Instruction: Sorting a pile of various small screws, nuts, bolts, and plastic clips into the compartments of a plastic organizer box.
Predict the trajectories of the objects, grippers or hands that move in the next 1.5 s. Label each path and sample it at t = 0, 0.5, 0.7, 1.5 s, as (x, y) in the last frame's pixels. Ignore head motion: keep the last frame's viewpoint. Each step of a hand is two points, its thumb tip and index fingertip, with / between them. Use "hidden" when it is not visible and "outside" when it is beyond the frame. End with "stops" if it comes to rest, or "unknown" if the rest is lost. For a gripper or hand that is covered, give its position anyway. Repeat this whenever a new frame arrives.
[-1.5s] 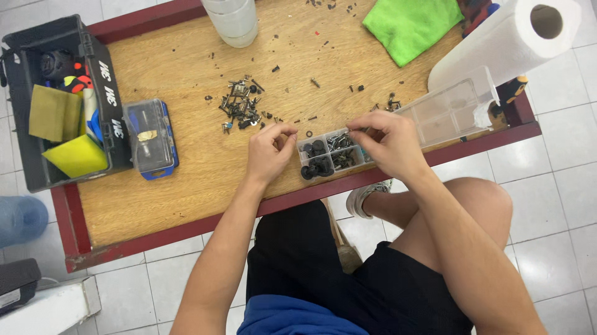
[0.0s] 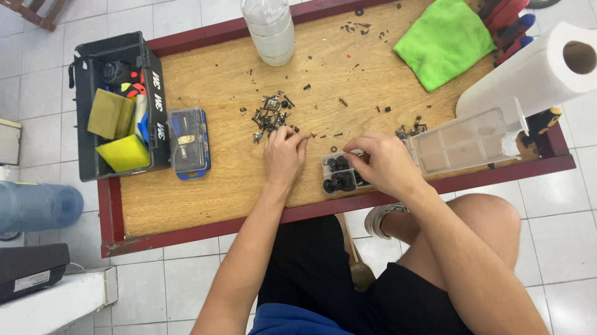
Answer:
small metal screw: (346, 153) (351, 154) (348, 155) (356, 160)
left hand: (305, 142)/(305, 138) (309, 142)/(309, 141) (320, 141)/(322, 140) (315, 137)/(318, 135)
right hand: (350, 156)/(344, 153) (352, 156)/(348, 154) (349, 159)/(345, 153) (361, 162)/(359, 160)

